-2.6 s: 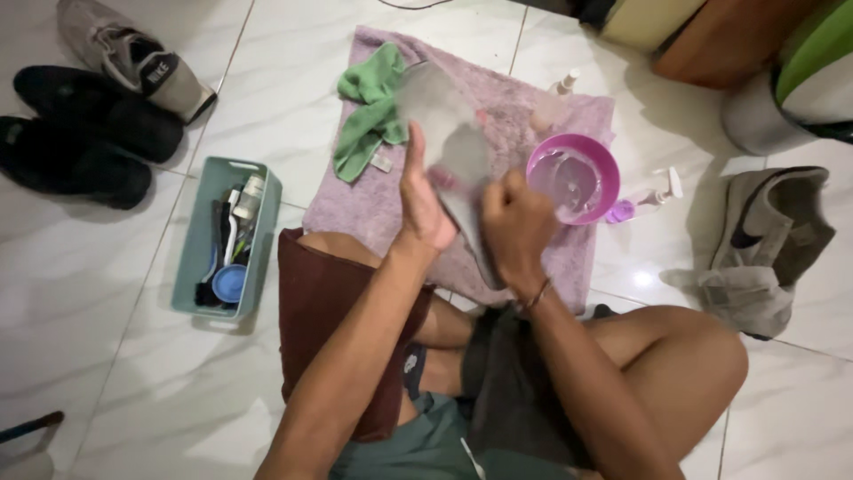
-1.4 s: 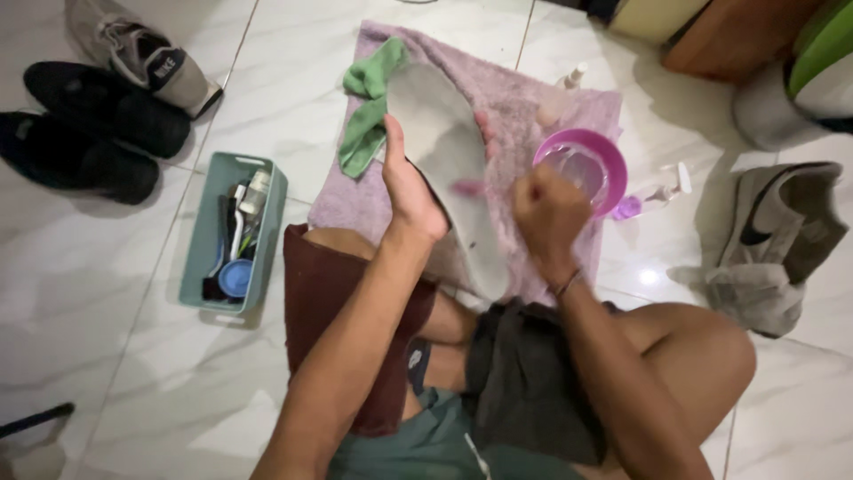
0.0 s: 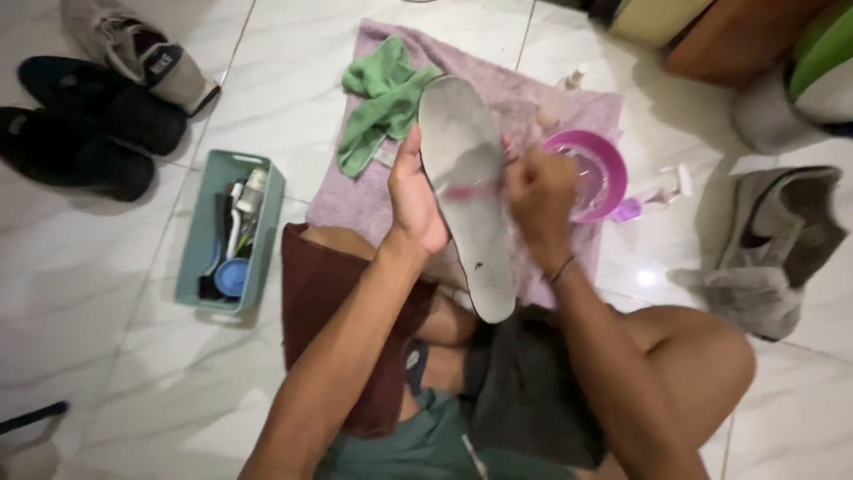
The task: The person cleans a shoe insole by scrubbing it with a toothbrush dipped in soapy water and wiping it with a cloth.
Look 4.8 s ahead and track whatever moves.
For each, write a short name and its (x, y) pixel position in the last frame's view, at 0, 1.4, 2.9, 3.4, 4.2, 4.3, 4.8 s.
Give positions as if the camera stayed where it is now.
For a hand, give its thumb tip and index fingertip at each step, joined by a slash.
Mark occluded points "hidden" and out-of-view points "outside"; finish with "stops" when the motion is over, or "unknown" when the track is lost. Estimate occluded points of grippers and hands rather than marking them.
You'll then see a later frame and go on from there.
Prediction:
gray shoe insole: (468, 193) (443, 158) (455, 205) (454, 216) (463, 271) stops
pink toothbrush: (490, 188) (465, 191) (582, 206) (559, 223) (516, 180) stops
left hand: (413, 126)/(480, 118) (393, 131)/(445, 96) (407, 119)/(465, 116) (431, 116)/(486, 133) (492, 177)/(535, 204) (497, 182)/(535, 204) (501, 177)/(534, 208)
right hand: (529, 152)/(537, 171) (499, 192)/(502, 211) (586, 223)/(590, 223) (572, 242)/(574, 240) (532, 150)/(542, 152) (536, 149)/(539, 148) (536, 149)/(548, 152)

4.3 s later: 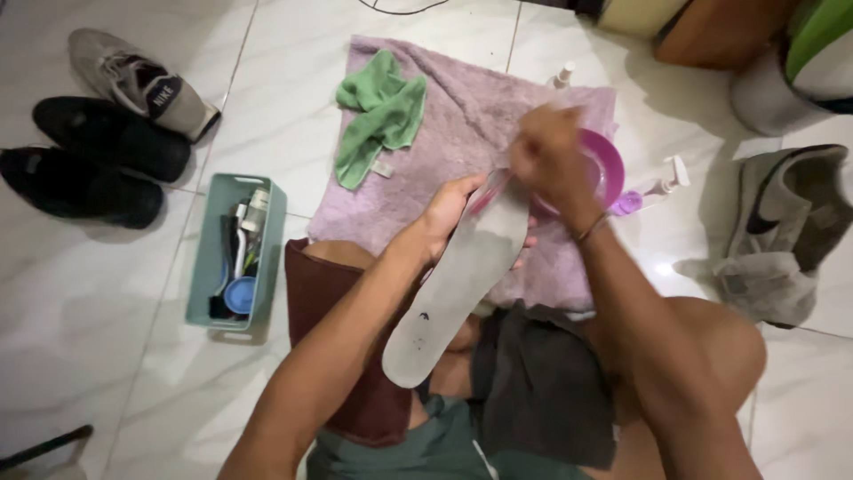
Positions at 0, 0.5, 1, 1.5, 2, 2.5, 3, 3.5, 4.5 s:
pink toothbrush: (501, 181) (500, 180) (497, 179) (494, 175) (505, 166) (513, 159) (515, 159) stops
left hand: (485, 178)/(525, 198) (488, 173)/(524, 202) (489, 169)/(525, 189) (481, 170)/(523, 192) (478, 165)/(523, 192) (476, 162)/(521, 188) (471, 158)/(516, 187) (466, 144)/(513, 168) (473, 157)/(522, 193)
right hand: (520, 143)/(524, 142) (521, 143)/(532, 145) (520, 136)/(534, 138) (519, 136)/(528, 142) (526, 130)/(540, 139) (532, 120)/(544, 130) (535, 120)/(547, 132) (545, 108)/(562, 128) (535, 107)/(552, 121)

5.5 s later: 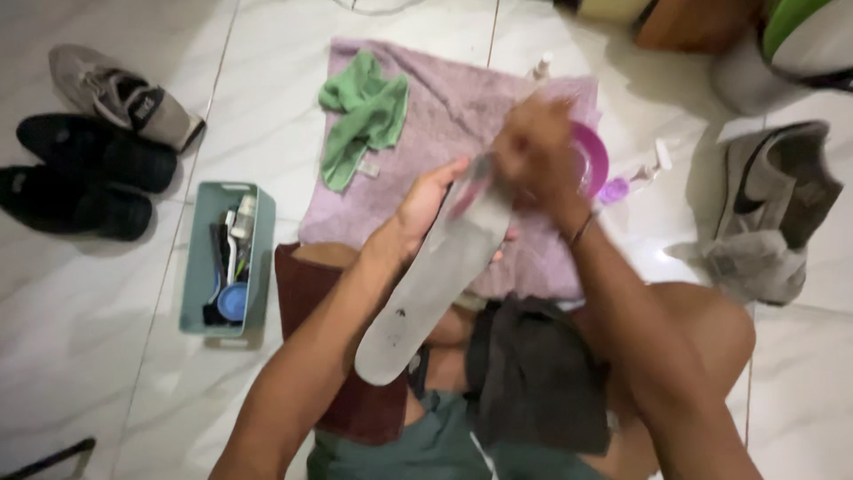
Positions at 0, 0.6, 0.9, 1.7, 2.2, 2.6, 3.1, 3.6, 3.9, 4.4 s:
pink toothbrush: (484, 181) (488, 164) (468, 192) (475, 187) (483, 171) (472, 183) (469, 191) (475, 185) (481, 178) (464, 191)
left hand: (467, 158)/(507, 186) (468, 162)/(505, 189) (476, 163)/(514, 188) (462, 151)/(509, 166) (468, 160)/(504, 182) (477, 162)/(507, 192) (474, 160)/(512, 179) (464, 152)/(506, 177) (461, 145)/(502, 176) (471, 161)/(507, 185)
right hand: (505, 134)/(511, 138) (504, 114)/(519, 123) (482, 150)/(492, 151) (491, 141)/(503, 143) (497, 124)/(506, 123) (488, 138)/(499, 135) (485, 147)/(495, 146) (501, 140)/(509, 148) (507, 129)/(513, 137) (482, 144)/(494, 145)

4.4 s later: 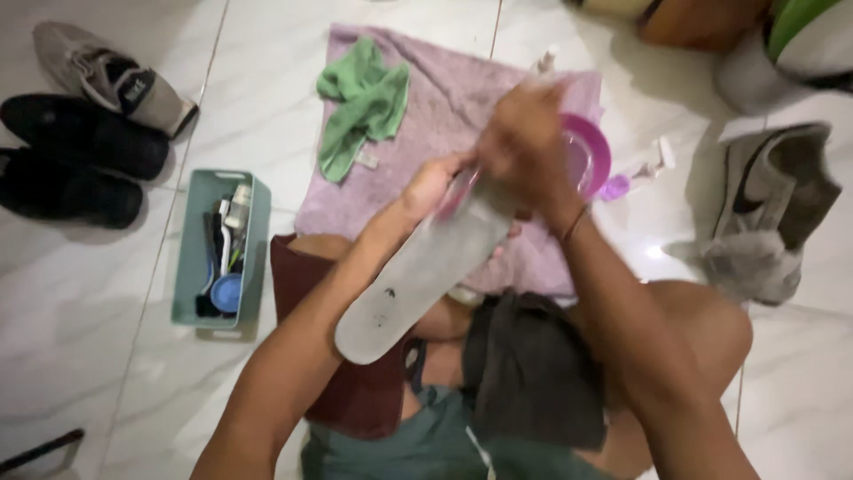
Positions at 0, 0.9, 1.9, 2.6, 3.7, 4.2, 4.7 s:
gray shoe insole: (428, 261) (433, 265) (432, 255) (438, 249) (429, 246) (436, 237) (438, 226)
pink toothbrush: (469, 184) (479, 176) (502, 166) (506, 146) (556, 136) (581, 185) (555, 207)
left hand: (477, 153)/(513, 179) (477, 147)/(519, 176) (467, 141)/(511, 162) (461, 145)/(500, 172) (449, 133)/(508, 155) (433, 137)/(484, 146) (441, 124)/(494, 146)
right hand: (488, 136)/(501, 137) (502, 129)/(511, 130) (526, 122)/(530, 124) (527, 102)/(543, 120) (575, 117)/(577, 136) (586, 192)/(591, 194) (568, 221)/(569, 220)

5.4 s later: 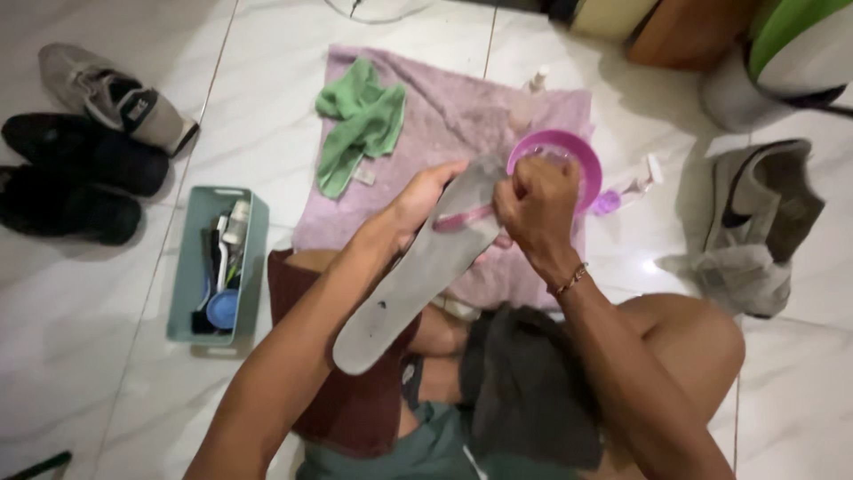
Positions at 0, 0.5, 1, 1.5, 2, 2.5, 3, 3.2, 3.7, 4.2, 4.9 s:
pink toothbrush: (482, 212) (485, 212) (481, 217) (481, 219) (470, 229) (478, 228) (488, 192) (523, 155) (509, 164) (522, 161) (483, 200)
left hand: (467, 159)/(506, 185) (462, 155)/(504, 181) (454, 153)/(500, 183) (450, 152)/(496, 179) (443, 151)/(485, 176) (446, 155)/(490, 174) (454, 147)/(510, 166) (449, 144)/(508, 167) (455, 160)/(504, 197) (450, 151)/(502, 181) (466, 165)/(514, 188)
right hand: (511, 183)/(523, 202) (518, 184)/(522, 203) (509, 196)/(523, 212) (512, 196)/(521, 214) (499, 206)/(515, 224) (509, 195)/(521, 207) (516, 156)/(523, 160) (550, 126)/(563, 143) (518, 123)/(540, 137) (548, 128)/(559, 138) (502, 159)/(508, 157)

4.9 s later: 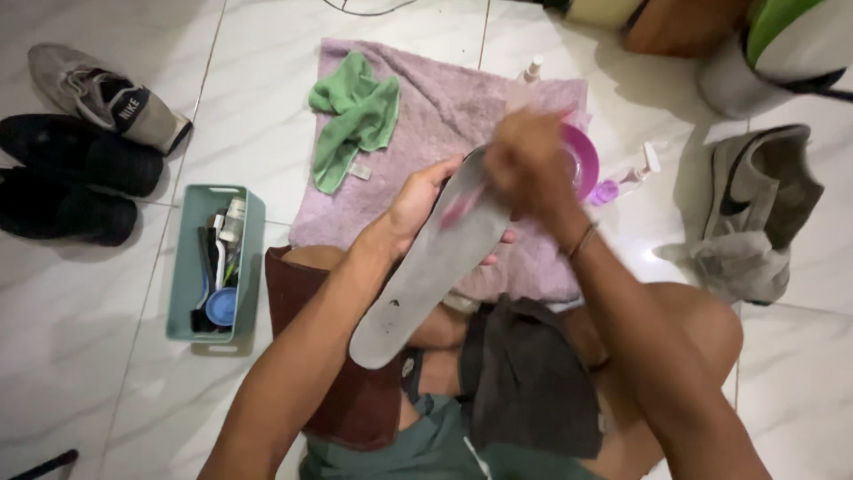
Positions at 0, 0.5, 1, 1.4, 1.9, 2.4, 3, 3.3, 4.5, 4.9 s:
gray shoe insole: (432, 259) (438, 267) (435, 267) (429, 256) (421, 249) (419, 247) (414, 245) (417, 248) (431, 254) (429, 262)
pink toothbrush: (480, 192) (487, 178) (478, 176) (502, 167) (508, 158) (510, 149) (483, 171) (479, 185) (501, 169) (492, 168)
left hand: (462, 156)/(510, 179) (473, 163)/(518, 194) (472, 162)/(514, 194) (451, 153)/(494, 178) (437, 144)/(487, 168) (433, 132)/(485, 169) (434, 134)/(482, 166) (436, 136)/(485, 164) (454, 146)/(497, 177) (470, 159)/(515, 176)
right hand: (498, 149)/(504, 147) (501, 140)/(515, 140) (504, 132)/(512, 129) (528, 139)/(533, 143) (538, 138)/(539, 151) (539, 131)/(538, 148) (515, 152)/(523, 173) (505, 162)/(519, 184) (529, 147)/(536, 162) (511, 134)/(523, 135)

